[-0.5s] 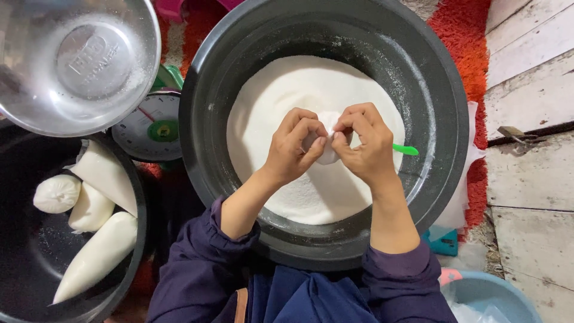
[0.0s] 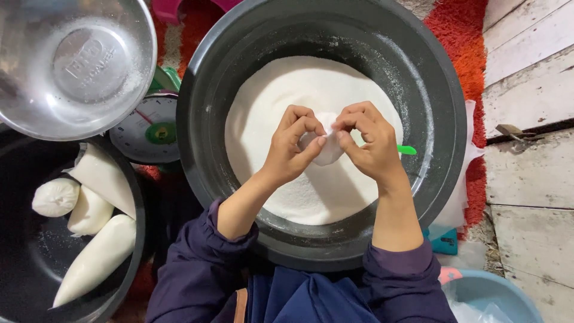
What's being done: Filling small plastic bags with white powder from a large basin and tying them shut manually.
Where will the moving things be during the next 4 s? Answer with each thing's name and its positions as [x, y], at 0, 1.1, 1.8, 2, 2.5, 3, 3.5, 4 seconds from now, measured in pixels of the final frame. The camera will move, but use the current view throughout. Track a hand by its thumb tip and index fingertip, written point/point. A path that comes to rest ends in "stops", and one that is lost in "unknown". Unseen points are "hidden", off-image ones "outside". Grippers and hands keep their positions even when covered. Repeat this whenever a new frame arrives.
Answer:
left hand: [324, 137]/[323, 137] [319, 141]/[321, 139] [323, 143]/[323, 142] [317, 141]/[320, 145] [320, 137]/[329, 127] [321, 131]/[322, 130] [322, 136]/[323, 125] [313, 131]/[314, 130]
right hand: [339, 128]/[335, 128] [328, 133]/[327, 134] [334, 128]/[331, 129] [331, 133]/[326, 134] [334, 131]/[334, 130] [324, 139]/[336, 133] [334, 136]/[339, 134] [339, 138]/[343, 134]

